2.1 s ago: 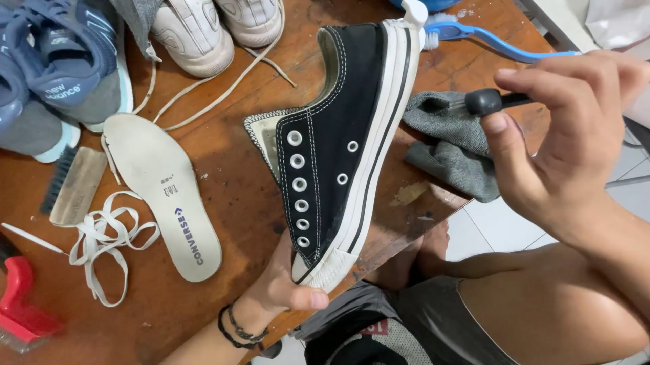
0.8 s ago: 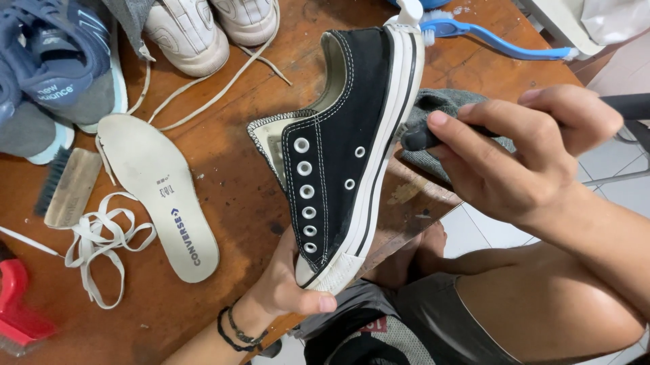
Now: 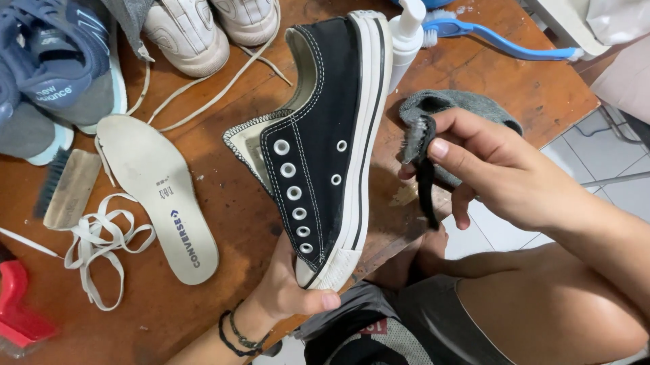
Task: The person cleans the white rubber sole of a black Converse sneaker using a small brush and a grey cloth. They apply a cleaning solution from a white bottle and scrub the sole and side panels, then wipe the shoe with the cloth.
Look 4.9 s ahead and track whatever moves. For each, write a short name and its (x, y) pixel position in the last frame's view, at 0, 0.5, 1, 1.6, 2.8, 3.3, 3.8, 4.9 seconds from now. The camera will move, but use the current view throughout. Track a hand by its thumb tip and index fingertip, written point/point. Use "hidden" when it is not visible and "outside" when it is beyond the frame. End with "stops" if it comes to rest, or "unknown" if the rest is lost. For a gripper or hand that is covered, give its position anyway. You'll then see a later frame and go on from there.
black Converse sneaker: (323, 152) (348, 169) (343, 167) (353, 173) (324, 153) (336, 157) (342, 161) (346, 166)
small black brush: (424, 157) (417, 154) (412, 156) (422, 154) (427, 151) (422, 161) (412, 150) (429, 132)
left hand: (338, 294)/(336, 209) (346, 304)/(346, 222) (349, 304)/(345, 224) (352, 309)/(348, 233) (343, 294)/(338, 214) (346, 299)/(340, 209) (356, 301)/(354, 214) (361, 306)/(352, 211)
right hand: (434, 145)/(415, 155) (434, 153)/(416, 151) (425, 154)/(408, 155) (434, 146)/(420, 147) (445, 149)/(428, 150) (439, 154)/(428, 125) (427, 151)/(428, 124) (443, 133)/(451, 105)

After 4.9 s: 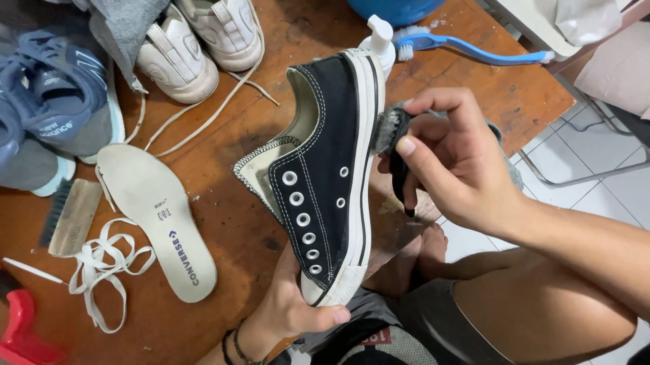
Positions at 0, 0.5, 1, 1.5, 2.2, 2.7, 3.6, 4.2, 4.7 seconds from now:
small black brush: (395, 142) (396, 143) (394, 143) (395, 143) (397, 139) (386, 154) (388, 141) (382, 159) (384, 156)
left hand: (346, 310)/(335, 220) (347, 311)/(334, 222) (348, 310)/(331, 222) (348, 313)/(333, 227) (348, 314)/(335, 225) (347, 313)/(335, 221) (347, 314)/(339, 229) (347, 311)/(335, 225) (348, 310)/(338, 232)
right hand: (407, 142)/(413, 116) (407, 148)/(415, 120) (406, 149)/(417, 123) (409, 151)/(420, 122) (409, 148)/(421, 118) (399, 164)/(407, 133) (400, 150)/(409, 121) (394, 170)/(401, 137) (396, 163)/(403, 133)

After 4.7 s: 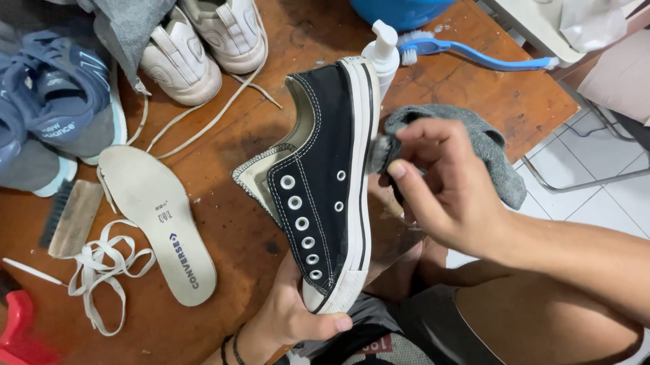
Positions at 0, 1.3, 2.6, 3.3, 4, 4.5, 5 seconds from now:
small black brush: (386, 160) (389, 161) (387, 158) (393, 154) (386, 165) (389, 150) (396, 143)
right hand: (398, 167)/(405, 137) (402, 171)/(408, 143) (400, 166)/(406, 135) (404, 165)/(410, 132) (400, 175)/(404, 147) (398, 162)/(410, 130) (407, 151)/(418, 120)

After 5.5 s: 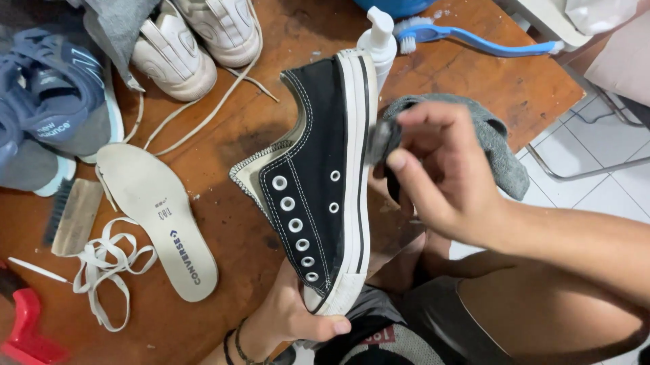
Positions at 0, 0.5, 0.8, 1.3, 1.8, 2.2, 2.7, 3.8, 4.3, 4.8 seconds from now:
black Converse sneaker: (318, 179) (316, 172) (322, 179) (322, 182) (349, 194) (344, 193) (318, 172) (288, 176) (302, 180) (333, 199)
small black brush: (386, 148) (487, 84) (448, 115) (427, 147) (433, 162) (439, 146) (431, 158) (283, 184) stops
grey cloth: (482, 134) (482, 134) (482, 134) (482, 134) (482, 134) (482, 134) (482, 134) (482, 134) (497, 145) (436, 155)
left hand: (348, 319)/(341, 241) (328, 310)/(331, 225) (331, 316)/(333, 230) (331, 318)/(333, 231) (337, 326)/(347, 257) (338, 330)/(345, 251) (340, 307)/(323, 232) (338, 313)/(306, 229) (346, 315)/(338, 233) (364, 327)/(346, 240)
right hand: (396, 159)/(404, 122) (499, 95)/(525, 57) (459, 123)/(462, 83) (446, 146)/(432, 143) (464, 153)/(435, 172) (474, 120)/(444, 145) (449, 157)/(433, 135) (454, 208)/(470, 95) (544, 152)/(522, 123) (459, 162)/(418, 122)

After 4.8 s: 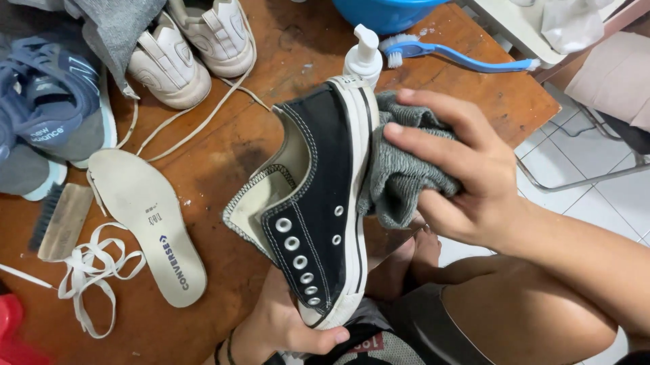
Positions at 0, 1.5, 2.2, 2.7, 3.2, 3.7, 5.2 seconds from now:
black Converse sneaker: (317, 205) (350, 196) (329, 199) (335, 193) (335, 192) (333, 189) (288, 159)
grey cloth: (404, 162) (395, 280) (447, 181) (441, 184) (444, 185) (439, 185) (417, 152)
left hand: (345, 329)/(329, 245) (297, 319)/(319, 229) (255, 320)/(310, 248) (260, 315)/(300, 239) (262, 315)/(303, 239) (261, 313)/(302, 244) (283, 300)/(284, 205)
right hand: (432, 170)/(393, 132) (410, 295)/(376, 275) (440, 187)/(431, 151) (428, 195)/(437, 168) (421, 194)/(432, 170) (420, 195)/(427, 171) (443, 170)/(412, 117)

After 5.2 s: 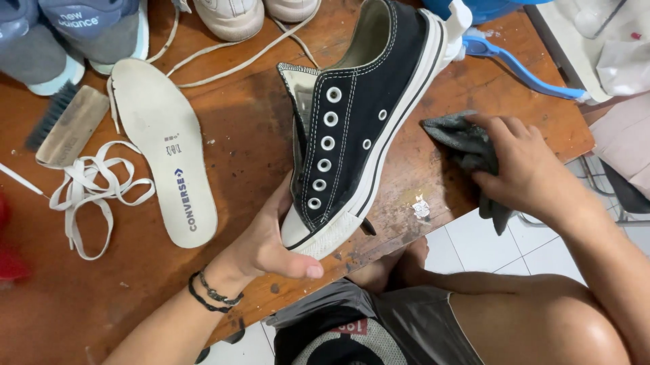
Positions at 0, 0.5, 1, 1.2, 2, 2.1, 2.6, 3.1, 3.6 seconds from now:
black Converse sneaker: (359, 122) (331, 114) (304, 103) (304, 104) (319, 103) (320, 103) (327, 113) (328, 114) (320, 109)
grey cloth: (469, 152) (363, 219) (377, 168) (372, 154) (360, 201) (379, 161) (500, 124) (362, 211) (431, 138)
left hand: (319, 266)/(335, 170) (328, 264)/(311, 174) (318, 238)/(311, 168) (319, 239)/(313, 167) (323, 248)/(314, 170) (324, 248)/(314, 170) (327, 253)/(317, 165) (326, 255)/(320, 174) (324, 248)/(315, 160)
right hand: (483, 177)/(467, 116) (371, 252)/(332, 256) (371, 209)/(353, 189) (372, 203)/(349, 188) (371, 218)/(340, 235) (393, 179)/(357, 193) (524, 144)/(470, 135) (366, 257)/(347, 242) (431, 161)/(415, 156)

